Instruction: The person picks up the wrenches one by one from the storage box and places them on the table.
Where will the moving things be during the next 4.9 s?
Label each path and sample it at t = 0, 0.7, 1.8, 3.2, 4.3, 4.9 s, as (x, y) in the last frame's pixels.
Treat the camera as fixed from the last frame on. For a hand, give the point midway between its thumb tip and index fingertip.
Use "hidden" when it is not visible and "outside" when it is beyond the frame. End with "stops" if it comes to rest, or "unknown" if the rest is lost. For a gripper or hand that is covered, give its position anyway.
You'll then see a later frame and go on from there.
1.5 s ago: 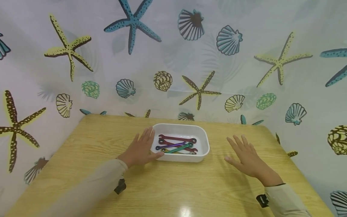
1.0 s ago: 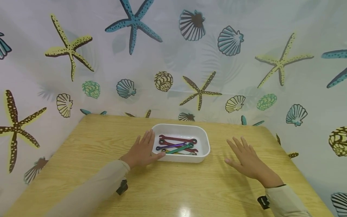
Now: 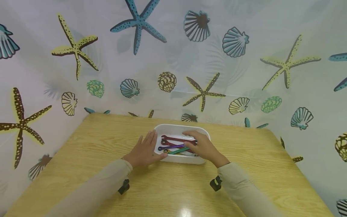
purple wrench: (175, 146) (175, 146) (175, 148) (184, 135) (180, 190) (176, 193)
right hand: (184, 137) (172, 142) (175, 146) (184, 133) (180, 181) (177, 185)

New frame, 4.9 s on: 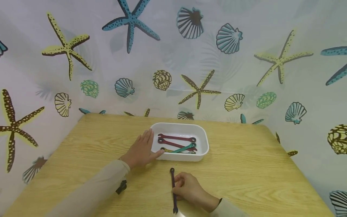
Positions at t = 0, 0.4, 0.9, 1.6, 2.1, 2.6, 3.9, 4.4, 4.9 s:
right hand: (173, 183) (173, 181) (173, 181) (172, 175) (175, 142) (176, 139) (176, 149) (177, 149) (177, 144)

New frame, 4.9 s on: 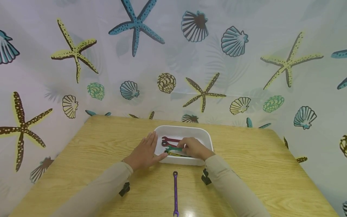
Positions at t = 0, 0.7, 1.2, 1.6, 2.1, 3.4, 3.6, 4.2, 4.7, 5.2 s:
green wrench: (183, 150) (183, 142) (184, 142) (188, 154) (190, 188) (189, 193) stops
right hand: (181, 147) (179, 140) (180, 138) (184, 148) (187, 174) (187, 183) stops

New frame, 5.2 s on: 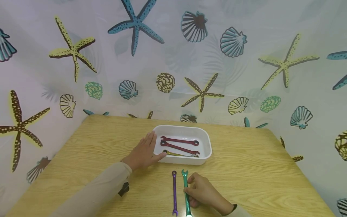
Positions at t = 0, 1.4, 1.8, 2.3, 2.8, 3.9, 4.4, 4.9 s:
right hand: (185, 183) (183, 157) (181, 140) (177, 140) (175, 143) (178, 147) stops

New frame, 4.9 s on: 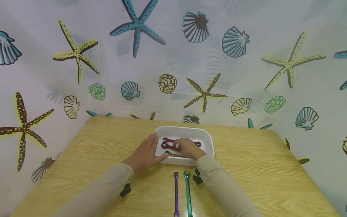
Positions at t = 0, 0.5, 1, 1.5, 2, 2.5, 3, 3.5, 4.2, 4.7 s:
large copper-red wrench: (180, 150) (181, 148) (183, 146) (188, 144) (195, 147) (205, 164) (209, 190) (204, 198) stops
right hand: (178, 148) (179, 146) (180, 142) (184, 140) (191, 142) (200, 156) (205, 178) (201, 186) (201, 186) (200, 183)

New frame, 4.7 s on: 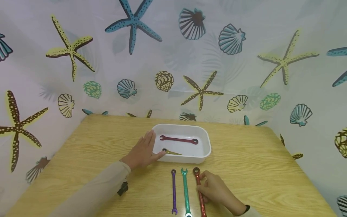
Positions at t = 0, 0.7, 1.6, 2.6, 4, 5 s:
right hand: (197, 180) (197, 179) (197, 177) (179, 136) (177, 138) (179, 141)

